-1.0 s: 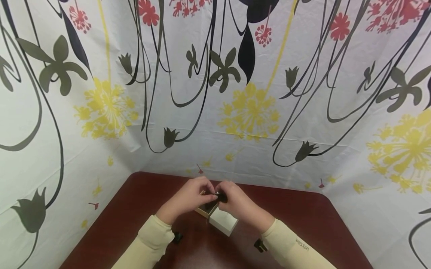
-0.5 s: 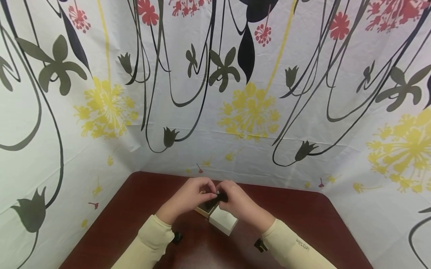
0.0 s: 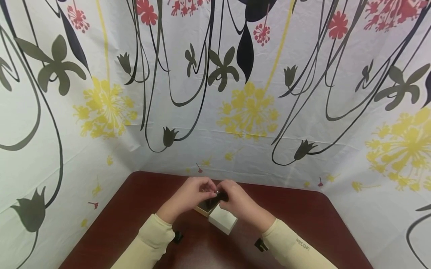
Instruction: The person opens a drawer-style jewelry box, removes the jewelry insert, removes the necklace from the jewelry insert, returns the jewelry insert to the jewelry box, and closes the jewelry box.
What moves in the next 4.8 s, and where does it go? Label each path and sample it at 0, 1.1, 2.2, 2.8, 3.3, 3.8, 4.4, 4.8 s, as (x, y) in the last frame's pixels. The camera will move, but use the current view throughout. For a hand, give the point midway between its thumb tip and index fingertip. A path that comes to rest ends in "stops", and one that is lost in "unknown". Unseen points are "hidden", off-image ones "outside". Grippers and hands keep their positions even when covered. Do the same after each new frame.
thin chain necklace with pendant: (217, 192) hidden hidden (208, 191) stops
left hand: (220, 194) (221, 193) (219, 186) (217, 182) (216, 180) stops

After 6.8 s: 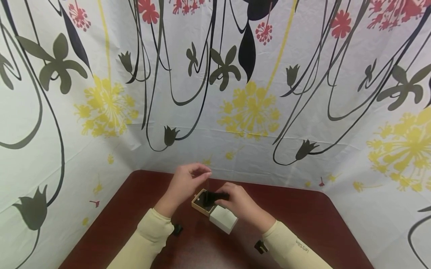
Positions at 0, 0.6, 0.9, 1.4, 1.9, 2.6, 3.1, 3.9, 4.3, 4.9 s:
left hand: (215, 174) (213, 172) (212, 171) (213, 171) (212, 168) (211, 167) (210, 167) (208, 165) stops

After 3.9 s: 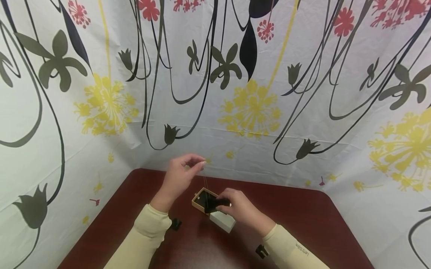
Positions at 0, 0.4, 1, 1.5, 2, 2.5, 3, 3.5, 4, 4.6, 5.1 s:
thin chain necklace with pendant: (205, 182) (205, 181) (205, 181) (204, 180) (204, 180) (203, 180) (203, 179) (186, 187) (168, 195) (174, 190) (178, 186)
left hand: (209, 164) (208, 162) (208, 161) (206, 160) (203, 159) (199, 157) (196, 155) (192, 153) (186, 151) (182, 153) (173, 150)

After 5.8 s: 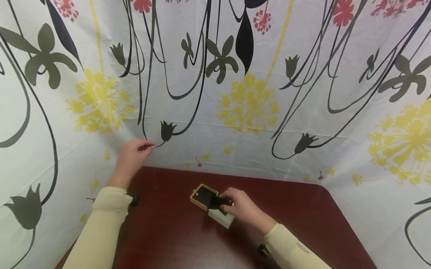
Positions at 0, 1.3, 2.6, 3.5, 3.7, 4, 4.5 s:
thin chain necklace with pendant: (156, 179) hidden (145, 178) (146, 180) (146, 182) stops
left hand: (158, 146) (144, 147) (145, 157) (146, 167) (148, 169) (149, 171) (149, 175)

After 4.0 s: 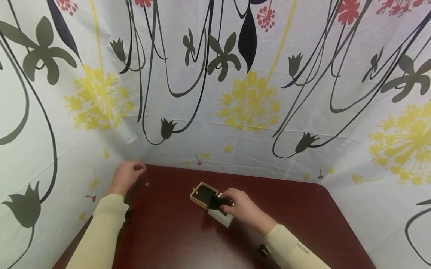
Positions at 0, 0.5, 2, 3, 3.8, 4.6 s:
black jewelry insert: (218, 203) (217, 203) (218, 204) (213, 195) (204, 188) (201, 190)
left hand: (149, 169) (149, 173) (150, 184) (151, 180) stops
right hand: (224, 204) (225, 204) (226, 206) (219, 195) (212, 187) (208, 192)

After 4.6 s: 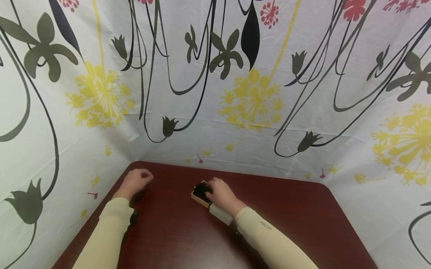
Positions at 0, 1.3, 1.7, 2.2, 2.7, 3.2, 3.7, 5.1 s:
left hand: (156, 178) (155, 179) (157, 178) (162, 176) (174, 176) (176, 176) (183, 179) (202, 187)
right hand: (210, 191) (208, 195) (208, 197) (209, 195) (220, 199) (221, 203) (222, 207) (222, 208)

